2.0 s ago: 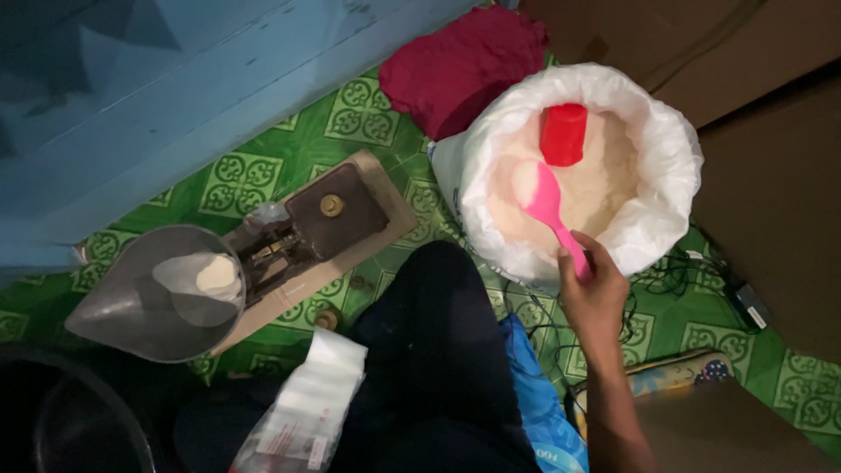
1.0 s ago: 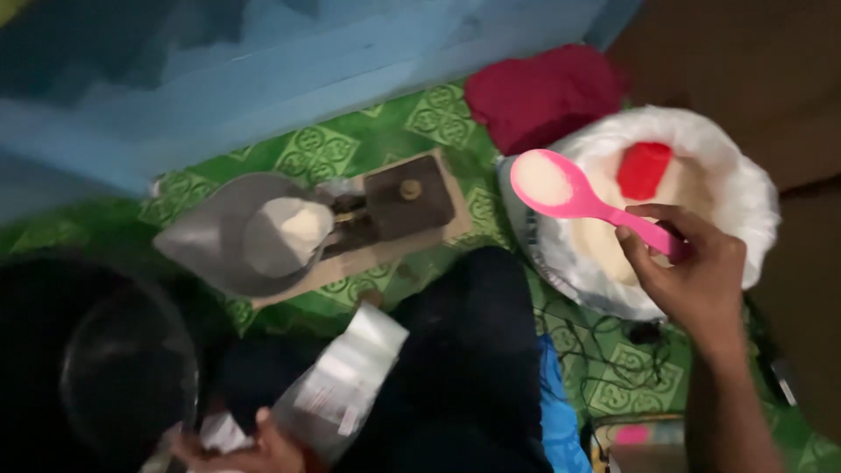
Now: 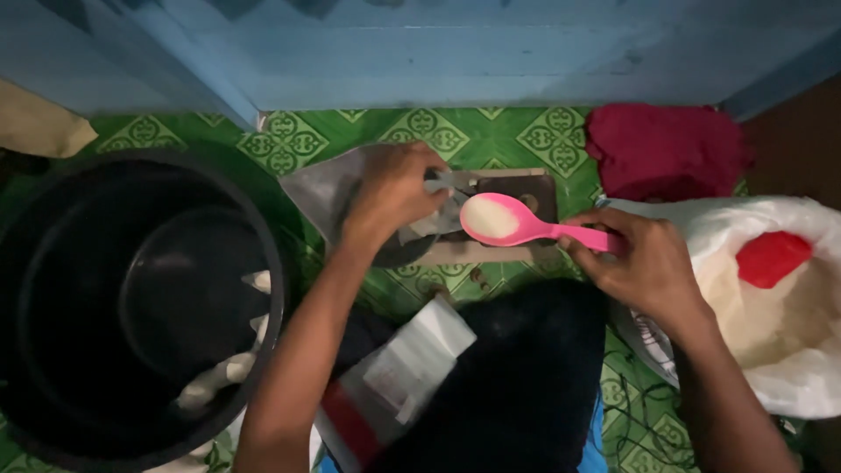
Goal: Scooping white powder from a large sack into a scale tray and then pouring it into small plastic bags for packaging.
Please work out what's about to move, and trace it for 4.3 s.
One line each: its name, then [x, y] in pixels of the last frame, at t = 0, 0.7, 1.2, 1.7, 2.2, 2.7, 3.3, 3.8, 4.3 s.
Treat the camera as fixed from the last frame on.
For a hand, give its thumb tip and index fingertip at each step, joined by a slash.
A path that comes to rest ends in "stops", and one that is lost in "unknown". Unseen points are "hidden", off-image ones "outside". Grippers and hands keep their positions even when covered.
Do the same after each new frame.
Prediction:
pink plastic spoon: [530, 227] [500, 207] [491, 204] [471, 200] [452, 206] [444, 209] [453, 207] [444, 206] [449, 200]
left hand: [448, 191]/[445, 173] [443, 170]/[446, 180] [427, 161]/[432, 147] [400, 211]/[407, 177] [403, 197]/[417, 182] [422, 191]/[431, 191] [398, 202]/[405, 194] [435, 228]/[439, 204] [426, 230]/[415, 204]
right hand: [568, 242]/[575, 224] [533, 217]/[536, 194] [520, 215]/[525, 193] [502, 212]/[508, 188] [502, 223]/[509, 231] [480, 232]/[477, 210] [490, 227]/[504, 215] [462, 229]/[486, 216] [471, 219]/[492, 207]

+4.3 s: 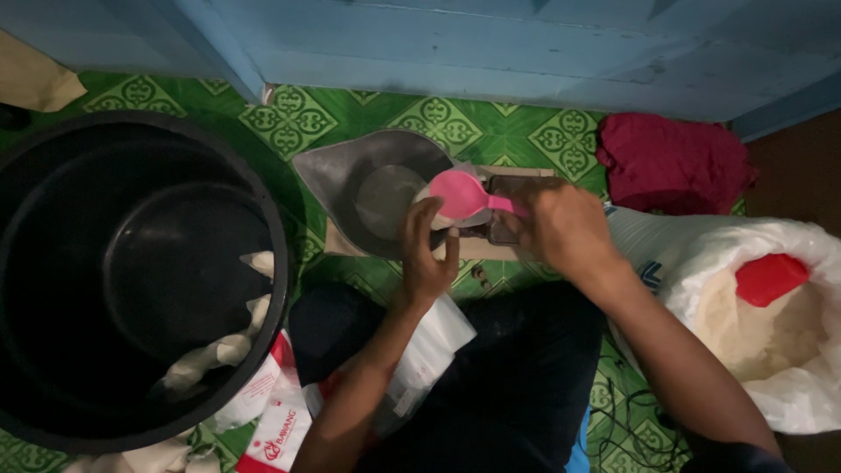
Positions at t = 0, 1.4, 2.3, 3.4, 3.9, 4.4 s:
pink plastic spoon: [481, 200] [496, 206] [602, 255] [786, 369] [724, 327] [727, 330]
clear plastic wrapper with red band: [390, 402] [390, 402] [390, 402] [384, 394] [383, 388] [374, 385]
left hand: [453, 229]/[444, 200] [458, 238]/[435, 182] [410, 342]/[405, 322] [422, 332]/[401, 325] [419, 329]/[400, 322] [416, 331]/[408, 325]
right hand: [503, 222]/[523, 211] [523, 231]/[536, 205] [635, 292]/[645, 267] [825, 411]/[816, 398] [733, 361]/[732, 353] [614, 346]/[622, 331]

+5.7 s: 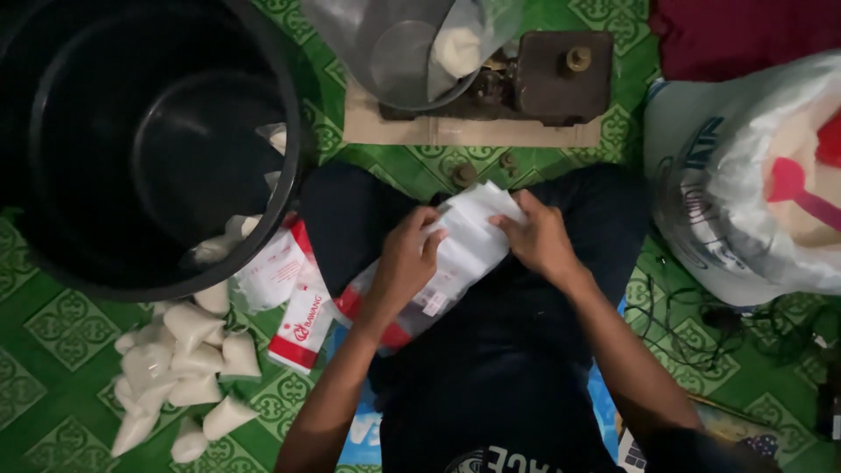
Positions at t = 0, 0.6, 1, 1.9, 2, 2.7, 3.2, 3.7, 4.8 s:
bundle of empty translucent plastic bags: [470, 234] [525, 310] [528, 304] [547, 320] [549, 319] [544, 280] [531, 257] [523, 256] [515, 260]
clear plastic wrapper with red band: [401, 300] [378, 325] [380, 317] [370, 309] [371, 310] [398, 300] [404, 320] [407, 306] [409, 308]
left hand: [446, 226]/[439, 217] [460, 314]/[461, 302] [459, 314]/[456, 281] [446, 304]/[448, 262] [444, 302]/[443, 251] [434, 258]/[442, 232] [480, 278]/[468, 274] [475, 264]/[462, 242] [466, 266]/[466, 261]
right hand: [496, 219]/[505, 209] [538, 340]/[538, 318] [584, 313]/[568, 294] [561, 331]/[590, 290] [561, 321]/[581, 289] [557, 268]/[549, 250] [546, 256]/[544, 237] [544, 258]/[542, 238] [546, 265]/[544, 239]

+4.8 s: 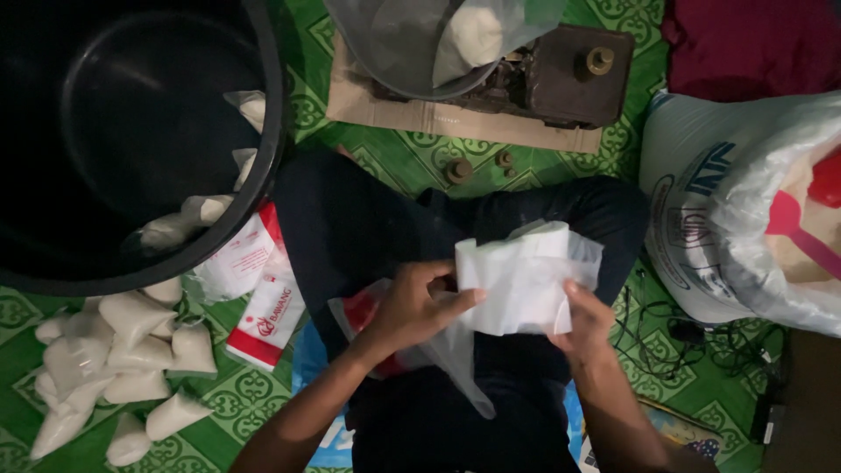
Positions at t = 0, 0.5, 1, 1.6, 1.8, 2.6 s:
bundle of empty translucent plastic bags: [523, 281] [514, 275] [569, 243] [630, 183] [632, 183] [578, 205]
clear plastic wrapper with red band: [410, 335] [405, 323] [403, 298] [438, 275] [441, 276] [446, 268]
left hand: [483, 296]/[478, 285] [477, 292]/[468, 250] [469, 281]/[464, 236] [445, 268]/[437, 231] [435, 269]/[432, 227] [450, 267]/[441, 227]
right hand: [554, 288]/[550, 256] [500, 291]/[517, 248] [565, 254]/[568, 235] [626, 205]/[626, 188] [619, 211]/[617, 229] [612, 186]/[583, 179]

